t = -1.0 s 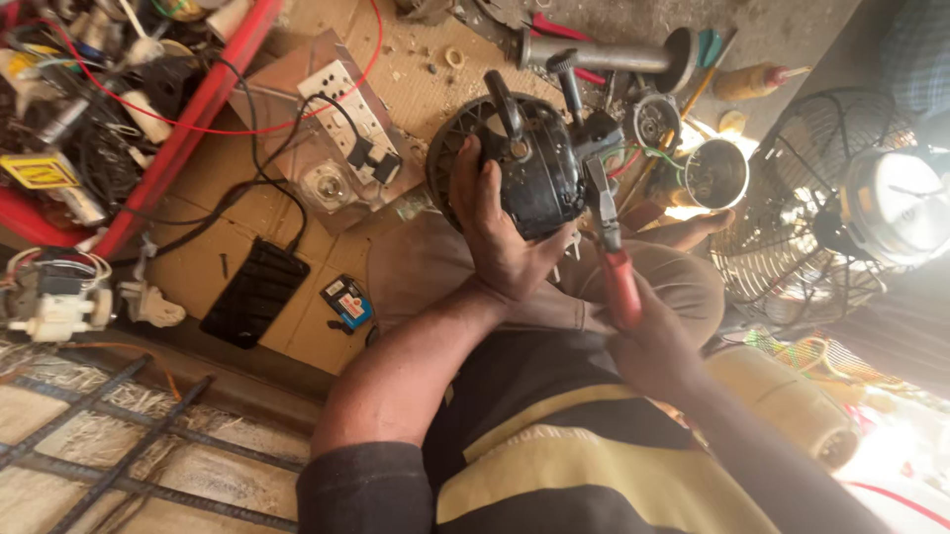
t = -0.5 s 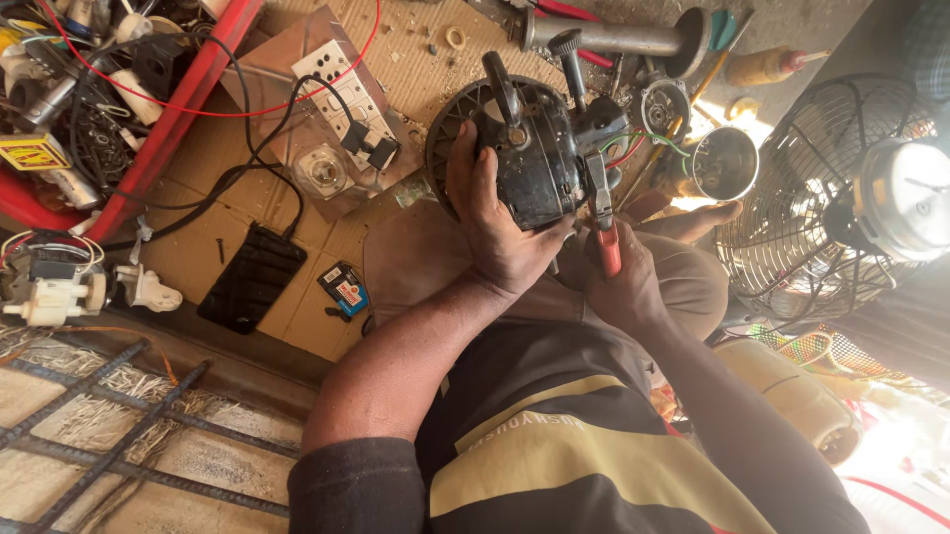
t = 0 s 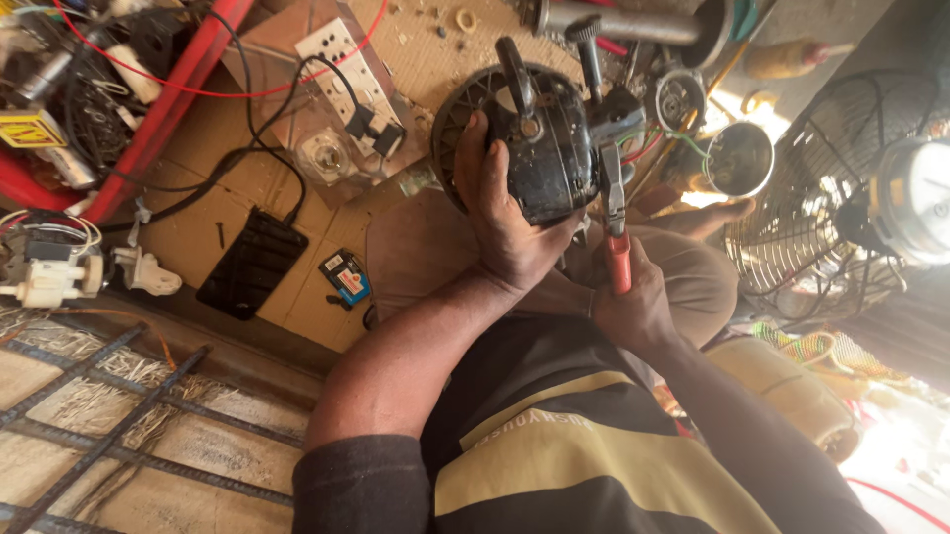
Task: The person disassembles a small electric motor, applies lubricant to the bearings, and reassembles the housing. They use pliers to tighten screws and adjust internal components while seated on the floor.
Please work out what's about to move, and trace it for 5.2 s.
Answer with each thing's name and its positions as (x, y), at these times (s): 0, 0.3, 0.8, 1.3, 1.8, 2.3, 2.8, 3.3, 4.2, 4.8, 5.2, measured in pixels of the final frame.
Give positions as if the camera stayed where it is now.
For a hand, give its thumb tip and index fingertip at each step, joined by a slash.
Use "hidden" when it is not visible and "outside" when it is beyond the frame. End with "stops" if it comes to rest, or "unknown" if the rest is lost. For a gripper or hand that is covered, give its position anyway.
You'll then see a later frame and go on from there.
red-handled pliers: (617, 234) (632, 244) (648, 235) (619, 216) (624, 227) (656, 226) (621, 210) (621, 217) (645, 227) (627, 224) (639, 230)
left hand: (579, 189)/(498, 143) (589, 184)/(504, 147) (592, 181)/(509, 140) (579, 191)/(500, 143) (587, 182)/(500, 139) (602, 177)/(512, 139) (581, 183)/(503, 135) (584, 187)/(501, 138) (596, 169)/(508, 129) (587, 179)/(496, 137) (596, 178)/(499, 137)
right hand: (607, 276)/(603, 247) (622, 309)/(625, 286) (649, 329)/(653, 261) (602, 249)/(608, 220) (622, 282)/(620, 252) (672, 336)/(678, 314) (599, 254)/(612, 202) (606, 249)/(611, 226) (647, 304)/(647, 256) (622, 269)/(619, 241) (637, 298)/(635, 265)

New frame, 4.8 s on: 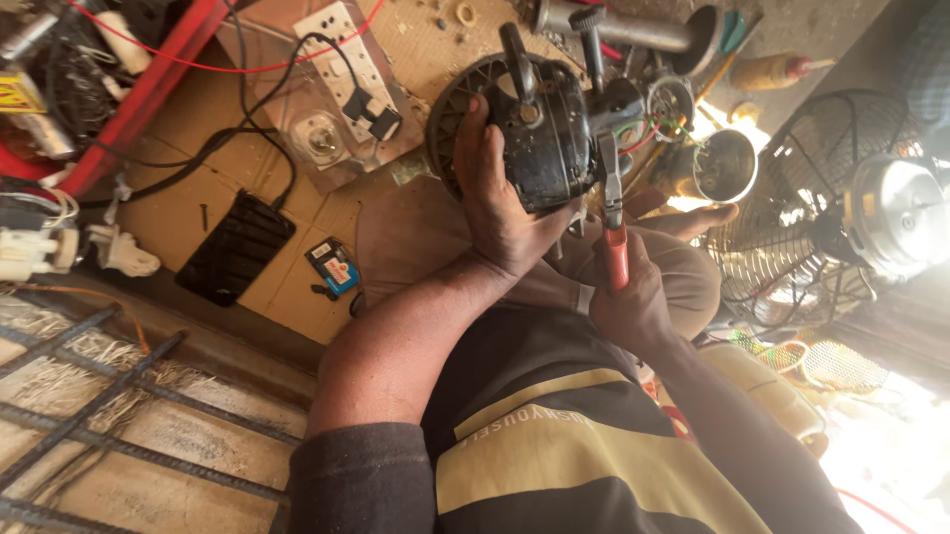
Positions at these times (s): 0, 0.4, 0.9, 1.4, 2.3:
black electric fan motor: (536, 132) (539, 133) (521, 123) (539, 119) (496, 113)
red-handled pliers: (615, 227) (626, 233) (617, 217) (644, 253) (641, 194)
left hand: (578, 179)/(492, 130) (587, 179)/(495, 130) (554, 181)/(479, 106) (539, 194)/(561, 114) (524, 134)/(457, 107)
right hand: (608, 271)/(606, 243) (622, 299)/(621, 267) (621, 274)/(616, 243) (632, 322)/(627, 290) (601, 268)/(602, 240)

